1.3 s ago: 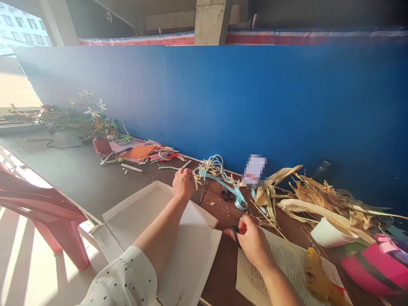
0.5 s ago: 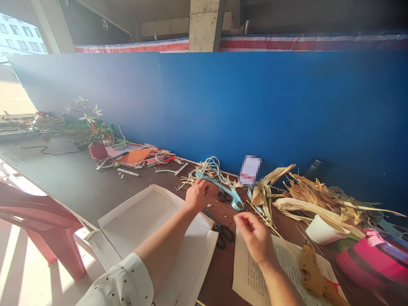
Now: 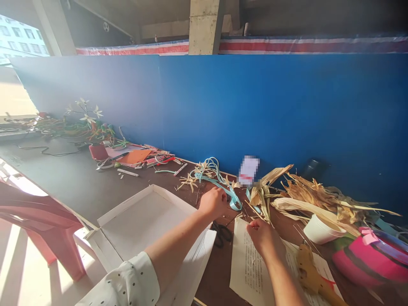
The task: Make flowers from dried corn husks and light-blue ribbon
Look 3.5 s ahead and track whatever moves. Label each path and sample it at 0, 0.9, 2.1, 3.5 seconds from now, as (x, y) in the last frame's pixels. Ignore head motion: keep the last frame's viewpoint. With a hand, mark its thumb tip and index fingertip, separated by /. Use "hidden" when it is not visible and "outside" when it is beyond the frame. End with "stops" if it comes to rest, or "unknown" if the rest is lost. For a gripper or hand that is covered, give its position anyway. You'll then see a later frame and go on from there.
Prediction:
light-blue ribbon: (222, 186) (222, 186) (225, 188) (211, 178)
small corn husk flower: (201, 168) (201, 168) (201, 168) (191, 153)
thin wire: hidden (242, 218) (241, 212) (246, 204)
left hand: (223, 198)/(224, 199) (227, 209)/(228, 209) (239, 218)/(238, 221) (202, 185)/(203, 189)

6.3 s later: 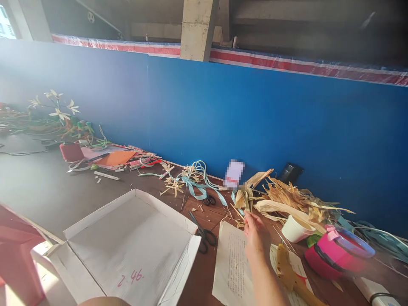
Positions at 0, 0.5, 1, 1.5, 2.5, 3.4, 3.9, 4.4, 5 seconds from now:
thin wire: hidden hidden hidden (238, 211) (237, 212) (236, 203) (241, 206) (236, 208) (235, 214)

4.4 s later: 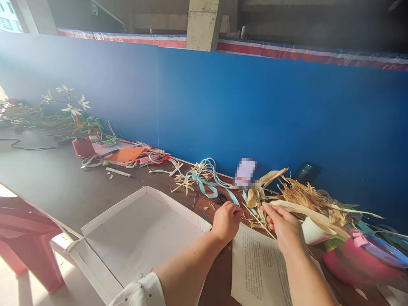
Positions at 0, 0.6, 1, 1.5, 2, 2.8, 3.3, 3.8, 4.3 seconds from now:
black scissors: (229, 235) (229, 235) (229, 235) (229, 235) (228, 232) (304, 209) (313, 206) (306, 208) (307, 209)
thin wire: (251, 208) (250, 214) (250, 215) (244, 203) hidden hidden hidden hidden hidden
left hand: (240, 212)/(243, 215) (244, 221)/(250, 219) (246, 221)/(253, 218) (231, 197)/(235, 193) (222, 192)/(225, 188) (247, 212)/(246, 214) (249, 220)/(249, 219) (271, 287)/(271, 282) (264, 224)/(262, 225)
right hand: (263, 203)/(262, 204) (249, 214)/(248, 216) (250, 215)/(250, 218) (255, 208)/(254, 214) (222, 240)/(218, 231) (282, 214)/(284, 213) (284, 212)/(288, 212) (287, 213)/(291, 217) (288, 213)/(291, 215)

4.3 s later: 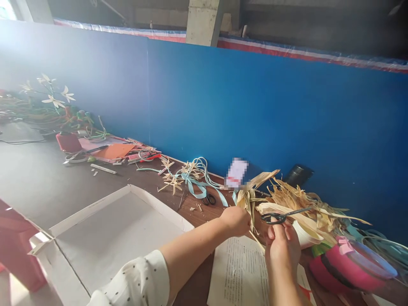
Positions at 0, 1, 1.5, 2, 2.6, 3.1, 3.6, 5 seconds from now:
black scissors: (282, 216) (284, 216) (276, 213) (272, 213) (277, 215) (273, 217) (260, 219) (256, 218)
broad piece of dried corn husk: (243, 199) (243, 199) (243, 199) (243, 199) (243, 199) (247, 195) (248, 209) (237, 215)
left hand: (250, 227)/(249, 228) (241, 253)/(238, 254) (227, 243)/(226, 242) (227, 217)/(226, 215) (238, 204)/(235, 202) (238, 195)/(237, 196) (238, 216)/(237, 217) (236, 212)/(232, 216)
right hand: (273, 216)/(277, 218) (274, 218)/(279, 222) (269, 215)/(271, 209) (265, 216)/(266, 208) (268, 217)/(273, 209) (261, 218)/(265, 210) (249, 216)/(255, 212) (246, 218)/(250, 210)

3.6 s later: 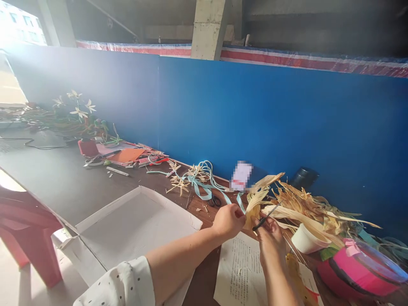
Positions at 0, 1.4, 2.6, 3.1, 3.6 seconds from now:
black scissors: (264, 219) (262, 219) (281, 223) (250, 225) (252, 221)
broad piece of dried corn husk: (252, 210) (240, 216) (229, 206) (222, 201) (232, 205)
left hand: (243, 217)/(242, 218) (241, 212)/(236, 217) (231, 202)/(228, 206) (226, 199)/(221, 200) (235, 204)/(229, 203)
right hand: (253, 217)/(260, 213) (250, 219)/(255, 212) (265, 217)/(274, 215) (240, 223)/(244, 214) (241, 217)/(245, 213)

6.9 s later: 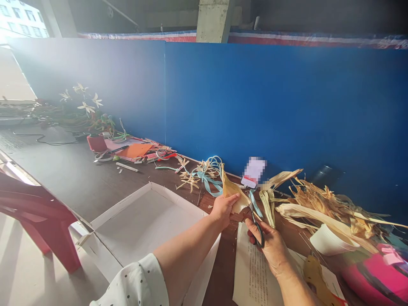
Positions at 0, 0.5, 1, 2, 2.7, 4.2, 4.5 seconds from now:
right hand: (246, 223)/(245, 221) (247, 225)/(248, 226) (246, 226)/(250, 231) (246, 228)/(248, 235) (245, 228)/(250, 239) (247, 227)/(245, 232) (247, 228)/(246, 231)

